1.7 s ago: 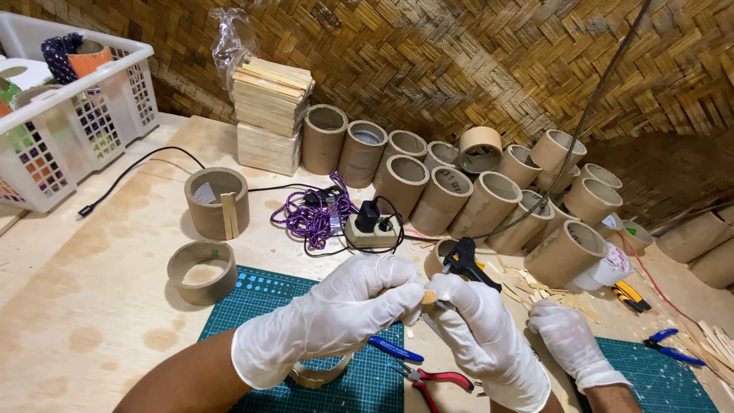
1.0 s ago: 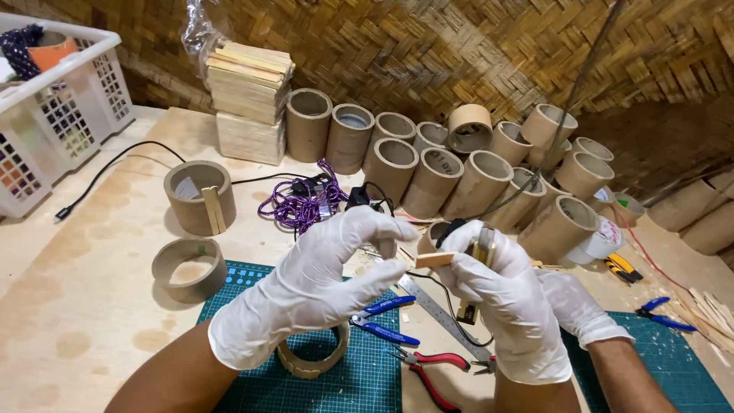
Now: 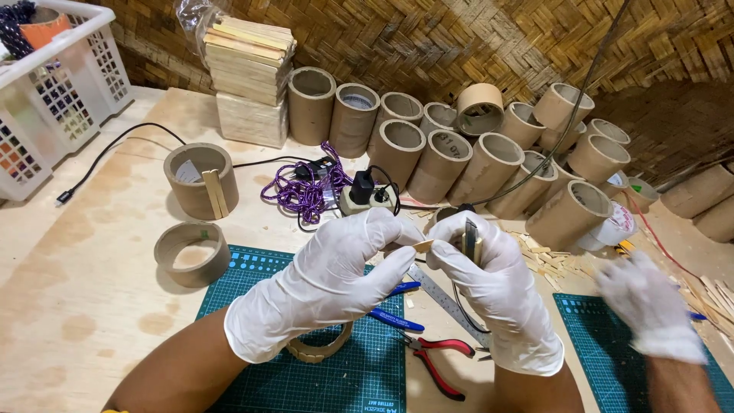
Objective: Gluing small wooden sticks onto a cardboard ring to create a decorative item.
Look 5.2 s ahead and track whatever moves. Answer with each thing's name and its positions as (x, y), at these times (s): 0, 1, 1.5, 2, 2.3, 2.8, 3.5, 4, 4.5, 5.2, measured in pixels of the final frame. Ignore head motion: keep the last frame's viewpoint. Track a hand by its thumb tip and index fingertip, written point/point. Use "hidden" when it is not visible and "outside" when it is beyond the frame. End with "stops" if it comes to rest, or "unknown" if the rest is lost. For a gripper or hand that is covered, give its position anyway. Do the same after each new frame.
small wooden stick: (420, 247) (417, 256) (414, 266) (396, 269) (386, 260) (411, 274) (416, 272) (414, 268) stops
metal utility knife with yellow trim: (471, 244) (432, 274) (433, 278) (440, 289) (439, 282) (426, 283) (429, 282) stops
left hand: (410, 250)/(427, 239) (405, 239)/(388, 262) (411, 249)/(378, 271) (417, 266)/(407, 278) (419, 258)/(397, 287) (417, 252)/(403, 290) (418, 253)/(396, 273) (412, 247)/(393, 275) (412, 246)/(381, 267) (410, 244)/(381, 268)
right hand: (433, 241)/(434, 243) (442, 281)/(415, 280) (440, 284)/(398, 270) (404, 284)/(406, 284) (428, 288)/(404, 271) (440, 296)/(421, 257) (420, 293)/(386, 269) (431, 288)/(398, 262) (424, 281)/(401, 280) (429, 281)/(412, 258)

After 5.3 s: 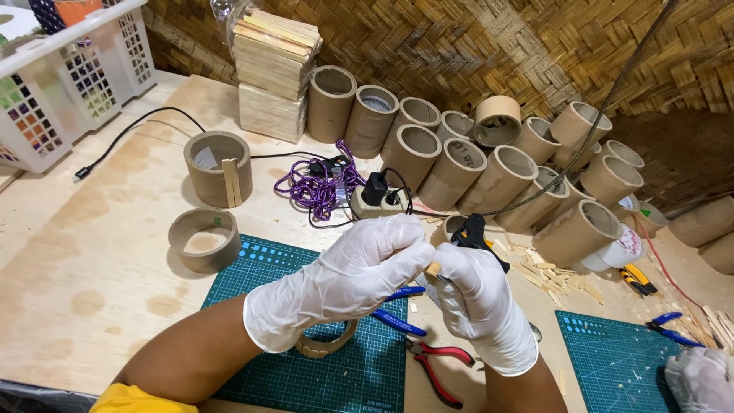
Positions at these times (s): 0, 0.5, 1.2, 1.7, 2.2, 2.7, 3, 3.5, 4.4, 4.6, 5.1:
small wooden stick: (431, 268) (433, 266) (434, 263) (434, 264) (434, 266) (434, 268) (438, 267) (435, 266) (366, 296) (344, 327) (356, 400)
metal utility knife with yellow trim: (444, 280) (444, 276) hidden hidden hidden hidden hidden (451, 278) (471, 348) (475, 361) outside
left hand: (429, 247)/(403, 269) (428, 247)/(442, 256) (431, 244)/(432, 264) (431, 245)/(418, 271) (431, 248)/(407, 273) (431, 252)/(413, 277) (436, 249)/(419, 277) (435, 240)/(440, 269) (369, 311)/(386, 323) (343, 304)/(359, 338) (362, 383)/(333, 405)
right hand: (441, 282)/(426, 265) (434, 264)/(422, 257) (433, 261)/(421, 257) (439, 271)/(427, 248) (435, 273)/(421, 251) (436, 278)/(425, 252) (441, 269)/(427, 255) (438, 276)/(427, 264) (454, 367)/(445, 357) (459, 369)/(444, 356) outside/(362, 404)

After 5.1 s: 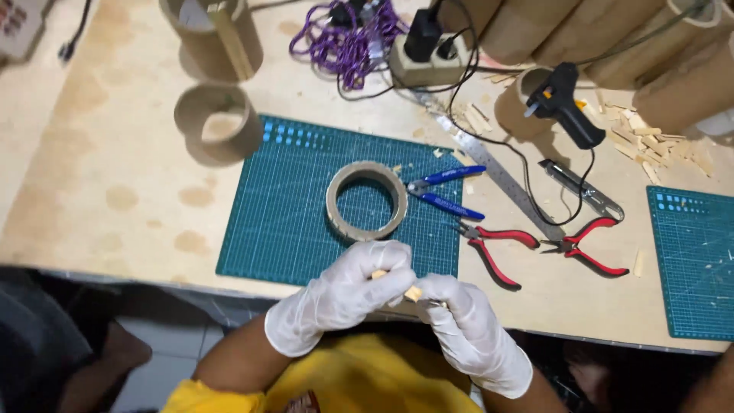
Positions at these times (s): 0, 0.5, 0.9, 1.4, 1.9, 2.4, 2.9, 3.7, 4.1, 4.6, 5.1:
small wooden stick: (408, 291) (404, 325) (400, 324) (401, 318) (402, 315) (401, 306) (397, 300) stops
metal utility knife with yellow trim: (437, 303) (430, 342) (419, 334) (418, 334) (419, 328) (416, 321) (412, 313) (414, 313) (412, 312) (416, 309) (429, 309)
left hand: (414, 275)/(383, 296) (412, 307)/(378, 323) (404, 310)/(380, 328) (403, 305)/(382, 328) (404, 301)/(385, 326) (406, 291)/(381, 310) (394, 279)/(375, 305) (399, 279)/(374, 298) (399, 283)/(377, 302) (397, 283)/(391, 311) (397, 286)/(379, 303)
right hand: (432, 306)/(414, 291) (428, 347)/(401, 332) (415, 339)/(401, 325) (411, 334)/(405, 320) (414, 332)/(402, 317) (412, 325)/(401, 313) (411, 317)/(397, 303) (411, 317)/(400, 302) (412, 322)/(402, 300) (410, 313)/(398, 322) (432, 315)/(406, 293)

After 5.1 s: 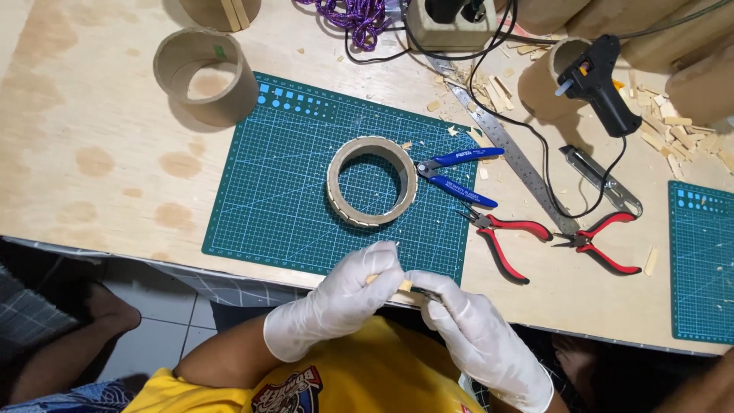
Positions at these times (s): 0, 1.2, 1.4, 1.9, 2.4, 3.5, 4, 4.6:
small wooden stick: (401, 283) (400, 281) (399, 282) (397, 287) (394, 291) stops
metal utility knife with yellow trim: (431, 296) (422, 294) (426, 294) (420, 305) (414, 308) stops
left hand: (398, 270)/(378, 287) (400, 267)/(387, 294) (397, 266)/(380, 290) (395, 270)/(378, 297) stops
right hand: (434, 303)/(407, 278) (420, 300)/(401, 295) (423, 309)/(404, 286) (424, 316)/(407, 286) (420, 320)/(404, 292) (414, 321)/(404, 289) (416, 319)/(398, 292) (413, 323)/(393, 296)

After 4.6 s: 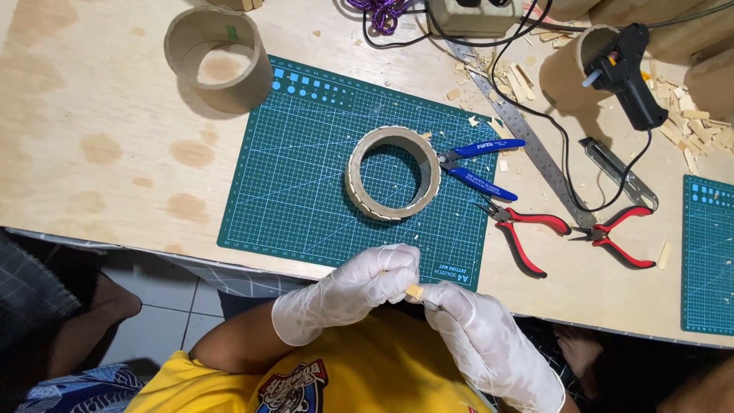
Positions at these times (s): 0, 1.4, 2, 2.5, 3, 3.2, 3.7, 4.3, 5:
small wooden stick: (412, 290) (414, 289) (413, 289) (412, 289) (412, 285) (411, 284) (417, 278) stops
metal utility knife with yellow trim: (434, 306) (440, 308) (435, 307) (432, 306) (428, 299) (427, 297) (442, 300) (435, 292) (441, 293)
left hand: (414, 274)/(400, 299) (415, 273)/(404, 301) (413, 272)/(400, 300) (415, 272)/(399, 299) (413, 270)/(392, 292) stops
right hand: (437, 320)/(417, 293) (442, 323)/(432, 295) (437, 315)/(413, 292) (436, 318)/(426, 289) (431, 309)/(420, 277) (428, 306)/(412, 278) (437, 307)/(422, 278) (439, 304)/(423, 271) (446, 308)/(432, 275)

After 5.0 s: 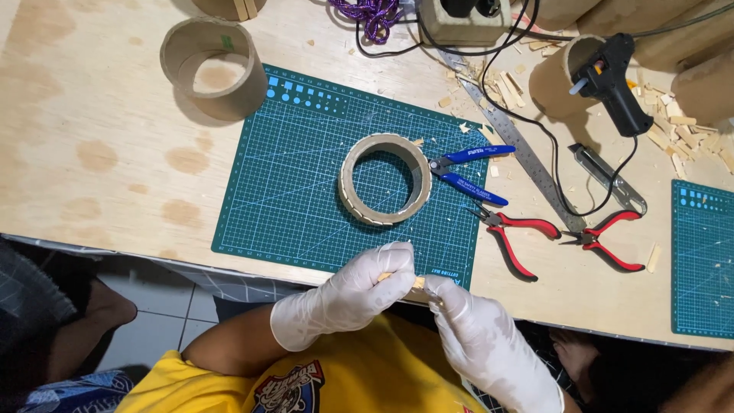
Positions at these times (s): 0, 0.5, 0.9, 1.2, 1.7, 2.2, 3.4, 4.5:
small wooden stick: (414, 281) (415, 295) (414, 297) (414, 297) (413, 292) (415, 294) (409, 286) (413, 288)
left hand: (409, 276)/(387, 292) (416, 283)/(394, 303) (417, 283)/(393, 304) (415, 284)/(399, 308) (414, 283)/(400, 307) (415, 283)/(400, 304) (409, 275)/(395, 296) (411, 271)/(395, 295)
right hand: (440, 313)/(426, 280) (438, 314)/(416, 296) (431, 315)/(411, 296) (428, 312)/(408, 304) (425, 311)/(408, 309) (429, 313)/(411, 309) (422, 306)/(406, 303) (429, 308)/(417, 301)

